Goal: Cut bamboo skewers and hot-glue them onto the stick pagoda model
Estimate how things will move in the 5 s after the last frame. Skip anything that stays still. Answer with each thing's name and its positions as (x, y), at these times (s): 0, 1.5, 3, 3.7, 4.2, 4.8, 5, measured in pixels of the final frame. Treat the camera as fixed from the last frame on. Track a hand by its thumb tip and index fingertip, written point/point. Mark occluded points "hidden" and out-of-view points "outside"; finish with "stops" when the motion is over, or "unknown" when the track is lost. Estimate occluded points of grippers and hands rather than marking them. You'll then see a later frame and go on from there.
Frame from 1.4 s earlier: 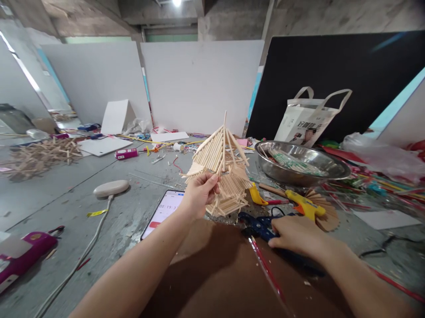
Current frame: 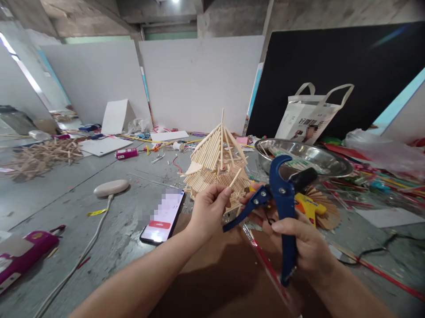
blue pipe cutter: (282, 203) (251, 211) (249, 211) (250, 213) (249, 210) (250, 214) (250, 215)
bamboo skewer: (232, 184) (245, 198) (244, 199) (245, 201) (245, 199) (246, 203) (245, 203)
left hand: (231, 188)/(230, 199) (239, 204)/(240, 211) (234, 205)/(237, 210) (241, 205)/(245, 215) (235, 205)/(239, 212) (242, 207)/(240, 220) (241, 208)/(239, 220)
right hand: (273, 222)/(251, 201) (258, 226)/(247, 204) (254, 225)/(249, 209) (257, 227)/(249, 210) (255, 225)/(248, 207) (256, 226)/(247, 209) (256, 228)/(247, 214)

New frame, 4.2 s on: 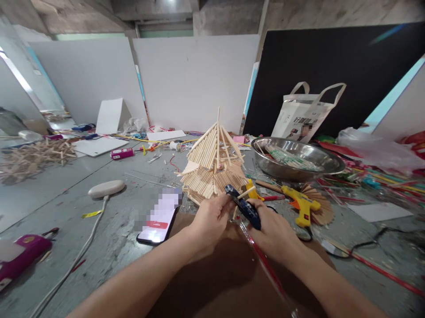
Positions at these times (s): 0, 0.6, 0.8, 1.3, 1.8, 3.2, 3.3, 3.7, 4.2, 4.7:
blue pipe cutter: (246, 208) (246, 211) (246, 213) (248, 209) (255, 211) (253, 229) stops
bamboo skewer: (240, 196) (241, 201) (241, 200) (241, 199) (244, 206) (242, 217) (242, 218) (234, 216) (236, 233) (227, 248)
short bamboo skewer piece: hidden hidden hidden hidden hidden (250, 213) (251, 213) (249, 211) (242, 216) (244, 213)
left hand: (232, 203)/(235, 210) (238, 205)/(236, 217) (237, 205)/(235, 217) (240, 205)/(240, 217) (245, 210)/(242, 223) (245, 217)/(247, 223) (247, 218)/(250, 224) (232, 215)/(235, 220) (235, 230)/(239, 238) (243, 212)/(243, 216)
right hand: (252, 222)/(245, 205) (253, 223)/(243, 206) (253, 225)/(244, 211) (254, 224)/(241, 202) (261, 227)/(243, 205) (251, 203)/(253, 215) (250, 203)/(252, 214) (252, 206)/(252, 214) (243, 209)/(248, 221) (246, 208)/(250, 218)

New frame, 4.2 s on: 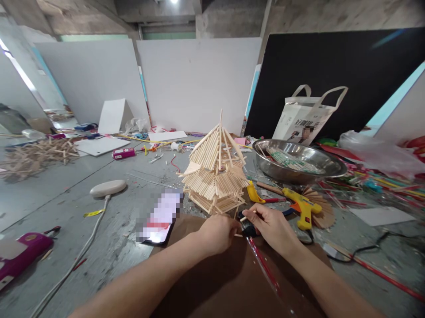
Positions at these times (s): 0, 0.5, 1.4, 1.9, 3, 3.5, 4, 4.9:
yellow hot glue gun: (303, 206) (303, 206) (303, 206) (303, 206) (298, 204) (300, 203) (288, 196) (248, 175)
bamboo skewer: (237, 235) (228, 249) stops
short bamboo skewer piece: (244, 218) (245, 215) (216, 171) (217, 165) (217, 166) (214, 165) (199, 167) (207, 171)
left hand: (236, 232)/(240, 240) (244, 214)/(244, 218) (215, 169)/(215, 174) (218, 167)/(214, 174) (218, 171)/(215, 180) (214, 169)/(214, 179) (200, 165)/(202, 172) (201, 165)/(202, 173)
right hand: (244, 211)/(250, 223) (247, 210)/(252, 220) (244, 212)/(246, 222) (244, 213)/(245, 223) (293, 206)/(289, 204) (296, 205)/(308, 205) unknown

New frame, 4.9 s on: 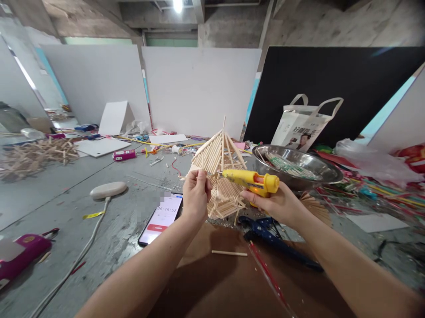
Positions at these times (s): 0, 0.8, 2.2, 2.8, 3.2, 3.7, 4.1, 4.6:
short bamboo skewer piece: (211, 175) (212, 174) (216, 170) (212, 175) (212, 176) (216, 171) (219, 170) (219, 168)
left hand: (205, 169)/(205, 177) (205, 170)/(206, 178) (214, 172)/(213, 180) (207, 169)/(209, 176) (208, 169)/(210, 178) (212, 171)/(214, 180) (219, 175)/(218, 183) (217, 173)/(218, 181)
right hand: (243, 196)/(240, 190) (241, 194)/(237, 186) (245, 186)/(241, 177) (241, 193)/(241, 192) (242, 189)/(238, 183) (244, 182)/(243, 176) (247, 184)/(246, 180) (245, 187)/(243, 179)

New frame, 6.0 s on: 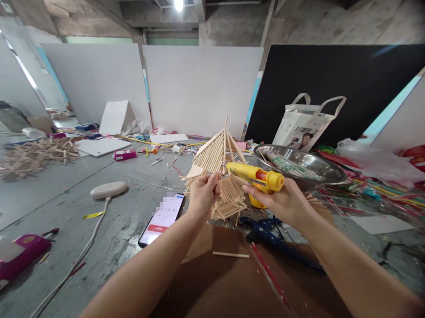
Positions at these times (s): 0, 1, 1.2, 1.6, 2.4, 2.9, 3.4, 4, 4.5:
yellow hot glue gun: (256, 176) (257, 176) (258, 175) (274, 155) (258, 149) (257, 149) (240, 150) (248, 159) (247, 159)
left hand: (219, 172)/(220, 180) (218, 177)/(219, 184) (217, 177)/(218, 182) (217, 176)/(208, 164) (217, 176)/(206, 153) (217, 175)/(205, 154) (217, 176)/(207, 154) (218, 177)/(223, 163) (219, 176)/(223, 163)
right hand: (246, 189)/(245, 182) (248, 189)/(246, 180) (248, 188)/(246, 180) (259, 162)/(259, 160) (250, 152)/(246, 149) (251, 153)/(246, 148) (231, 160)/(235, 152) (237, 166)/(237, 159) (235, 169)/(234, 163)

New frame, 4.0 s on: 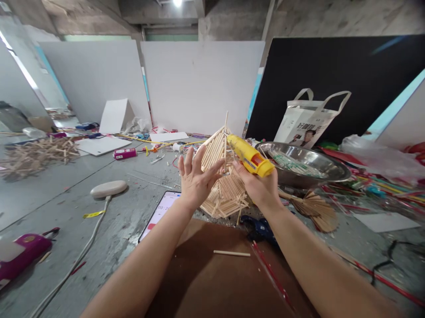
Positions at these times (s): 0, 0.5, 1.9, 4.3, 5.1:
blue pipe cutter: (265, 232) (265, 232) (265, 232) (265, 232) (281, 240)
yellow hot glue gun: (250, 156) (248, 157) (251, 156) hidden (328, 218)
bamboo skewer: (232, 253) (232, 253) (232, 253) (236, 255) (238, 201)
left hand: (218, 175)/(223, 161) (219, 174)/(223, 161) (220, 177)/(222, 160) (222, 257)/(226, 258) (243, 212)/(241, 213)

